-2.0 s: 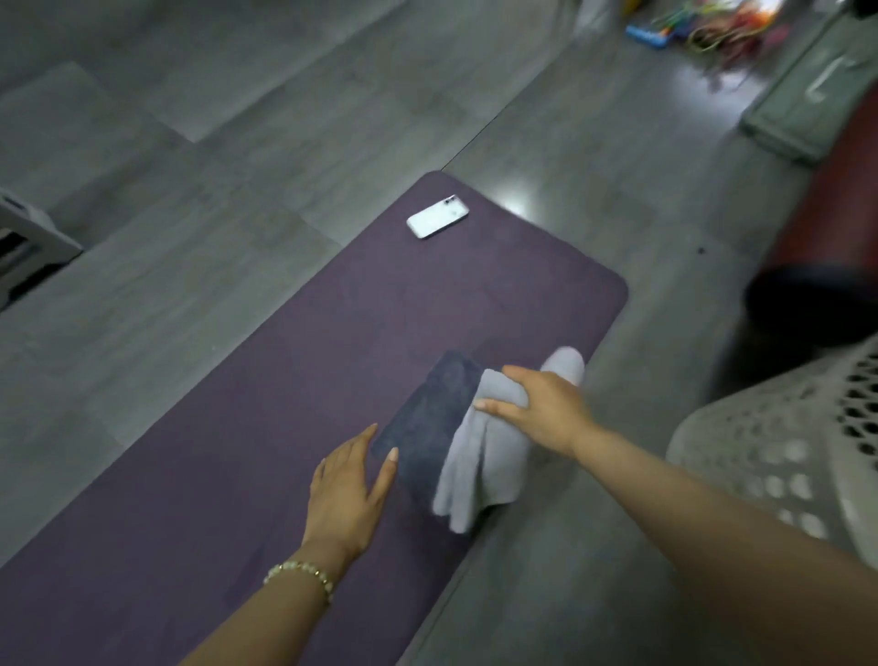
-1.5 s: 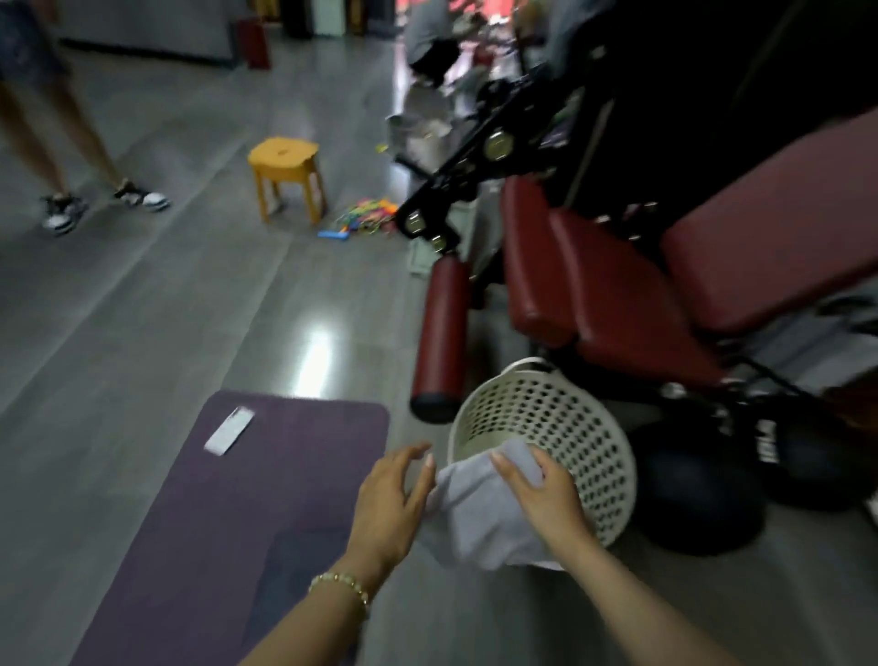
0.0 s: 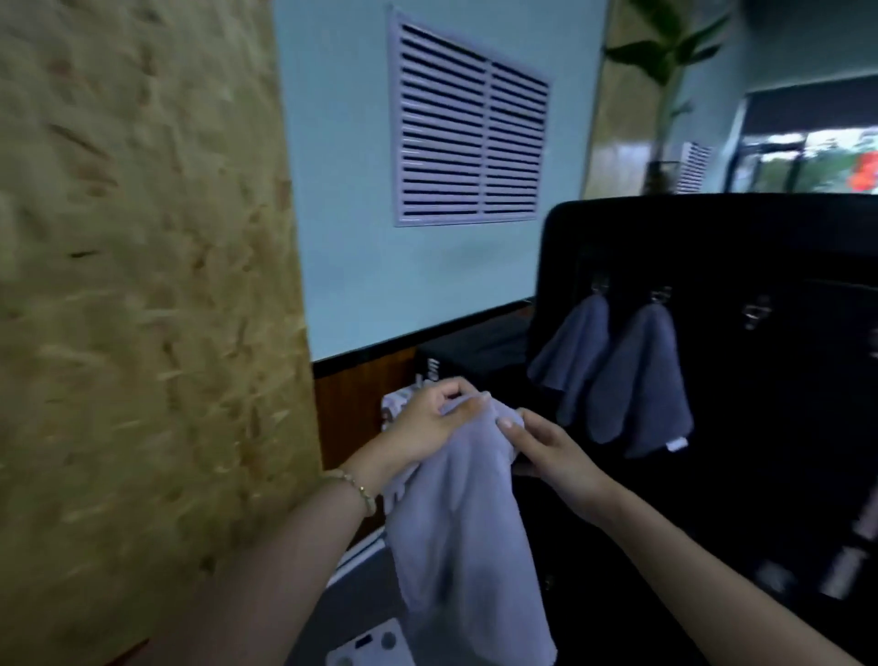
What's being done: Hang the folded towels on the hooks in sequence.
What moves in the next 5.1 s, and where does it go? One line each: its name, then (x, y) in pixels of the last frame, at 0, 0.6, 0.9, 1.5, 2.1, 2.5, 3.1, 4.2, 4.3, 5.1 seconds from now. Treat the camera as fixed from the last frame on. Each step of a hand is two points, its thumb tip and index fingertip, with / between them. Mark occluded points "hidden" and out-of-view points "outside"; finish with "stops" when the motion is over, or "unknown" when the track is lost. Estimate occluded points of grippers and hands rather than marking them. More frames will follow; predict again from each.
light gray towel: (466, 529) (815, 442) outside (769, 324) (757, 349) (771, 364) (766, 368) hidden hidden hidden
left hand: (488, 396)/(481, 414) (723, 371)/(708, 367) (771, 329)/(784, 344) (755, 320)/(763, 317) (752, 400)/(732, 370) (770, 414)/(750, 384) (743, 412)/(733, 394) outside outside unknown
right hand: (498, 424)/(495, 442) (775, 411)/(766, 397) (849, 357)/(825, 355) (793, 330)/(783, 321) (778, 377)/(804, 361) (777, 372)/(789, 369) (767, 380)/(792, 377) outside/(229, 637) outside unknown

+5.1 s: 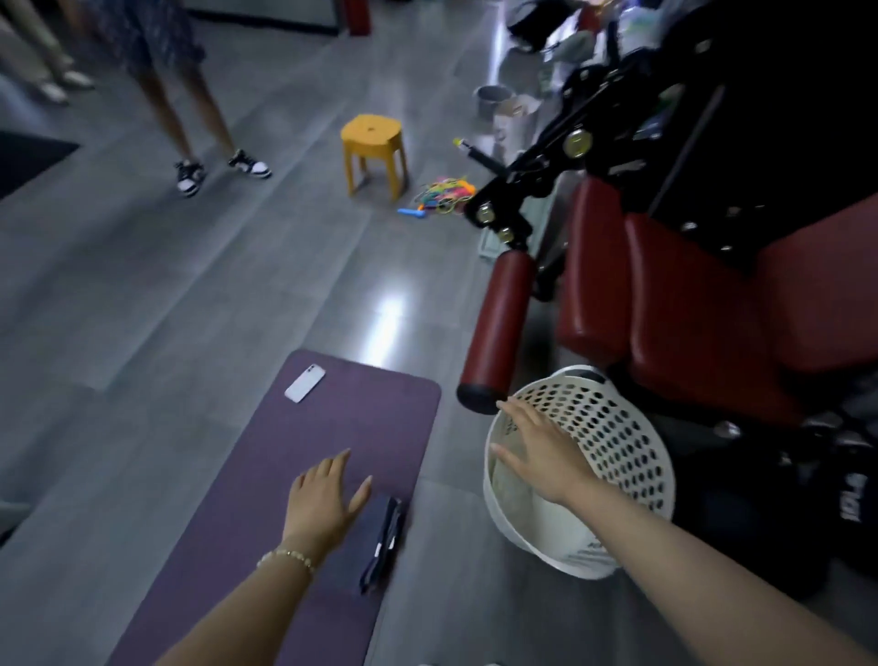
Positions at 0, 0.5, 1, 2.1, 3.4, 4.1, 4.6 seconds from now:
plain dark gray towel: (354, 547) (354, 547) (354, 547) (415, 443) hidden hidden hidden
left hand: (375, 470)/(348, 443) (308, 534)/(289, 521) (311, 558)/(290, 551) (403, 413)/(403, 424) unknown
right hand: (492, 440)/(499, 396) (383, 503)/(386, 474) (361, 522)/(361, 501) (461, 423)/(463, 405) unknown

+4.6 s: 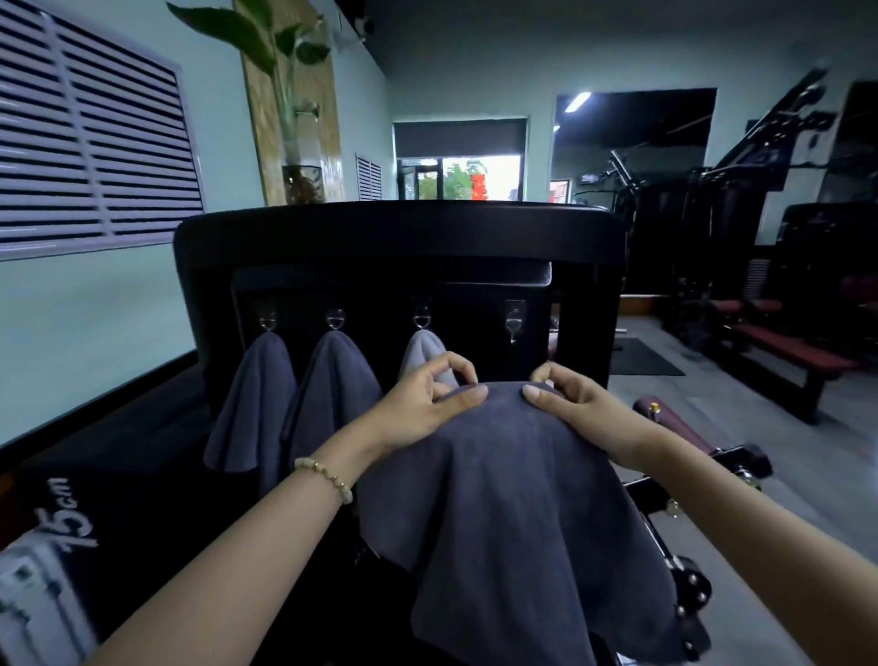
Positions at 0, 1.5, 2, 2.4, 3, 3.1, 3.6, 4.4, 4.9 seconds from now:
plain dark gray towel: (508, 515) (542, 424) (534, 433) (537, 434) hidden hidden hidden hidden hidden
left hand: (483, 393)/(476, 393) (544, 390)/(518, 377) (530, 405)/(504, 398) (484, 434)/(473, 421) outside unknown
right hand: (524, 390)/(535, 402) (544, 375)/(534, 359) (528, 386)/(523, 365) (532, 381)/(543, 350) outside outside unknown

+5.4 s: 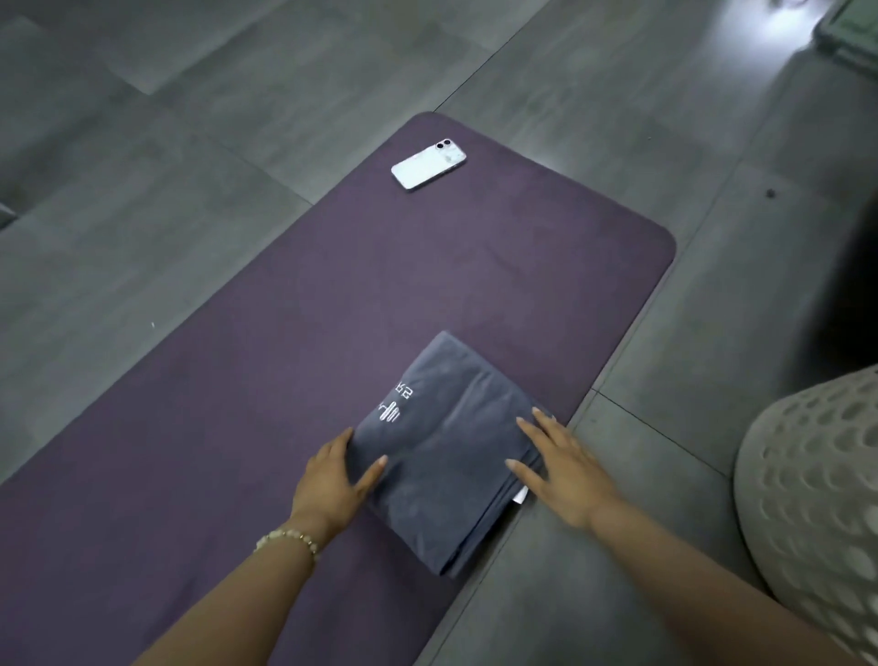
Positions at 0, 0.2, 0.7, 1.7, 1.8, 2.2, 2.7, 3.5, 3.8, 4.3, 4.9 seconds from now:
dark gray towel with white logo: (446, 450) (444, 450) (462, 410) hidden hidden hidden hidden hidden hidden hidden hidden
left hand: (385, 459)/(349, 430) (378, 460)/(359, 467) (457, 345)/(444, 353) unknown
right hand: (506, 457)/(519, 409) (509, 458)/(518, 412) (665, 463)/(660, 398) unknown

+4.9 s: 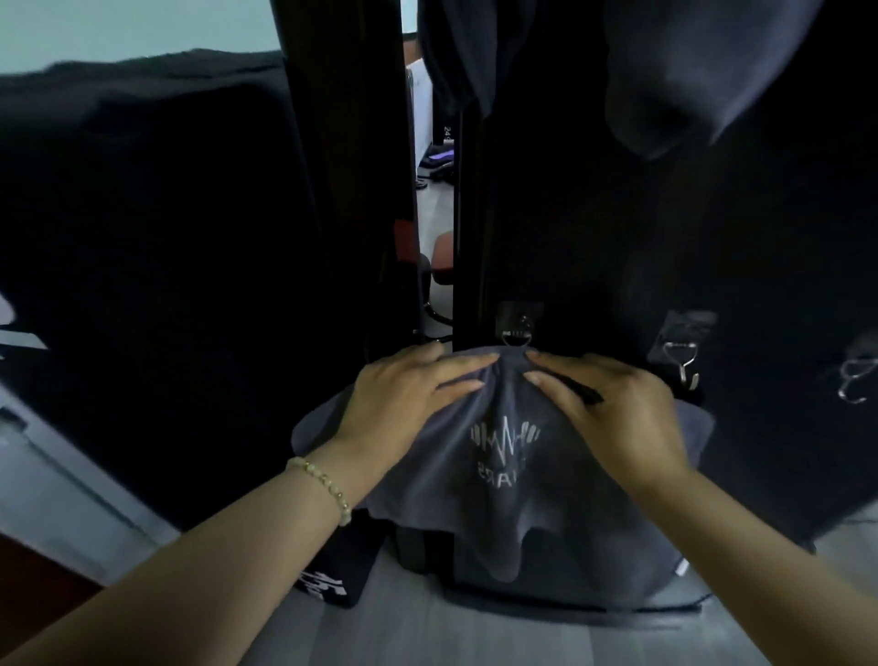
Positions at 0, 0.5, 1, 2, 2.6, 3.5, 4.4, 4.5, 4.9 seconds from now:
left hand: (475, 379)/(492, 347) (493, 463)/(493, 422) (477, 487)/(462, 460) unknown
right hand: (538, 371)/(530, 351) (530, 438)/(543, 391) (556, 470)/(548, 438) unknown

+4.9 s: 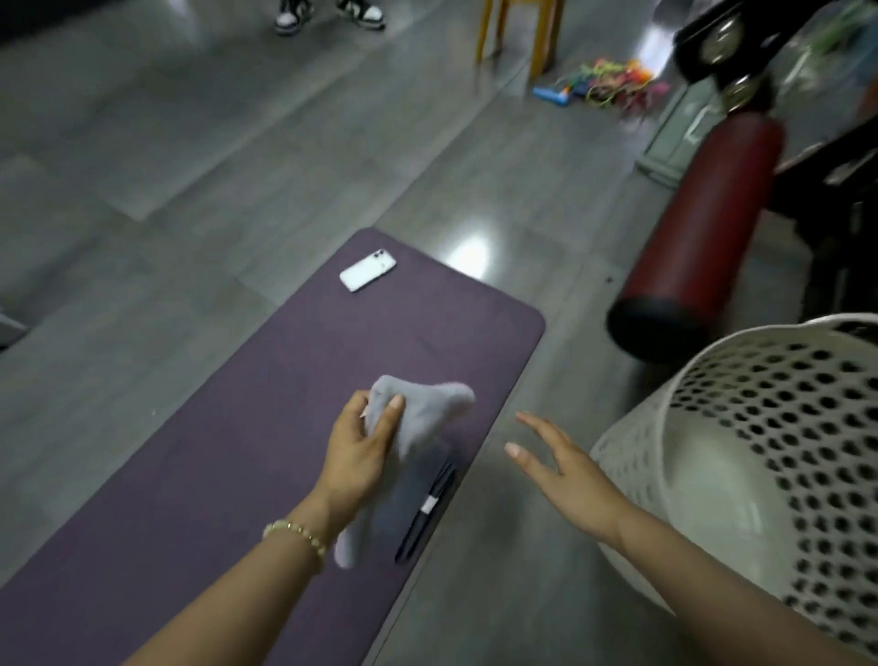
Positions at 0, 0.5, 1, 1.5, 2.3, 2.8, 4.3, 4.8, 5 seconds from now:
light gray towel: (409, 433) outside hidden hidden hidden hidden hidden hidden hidden

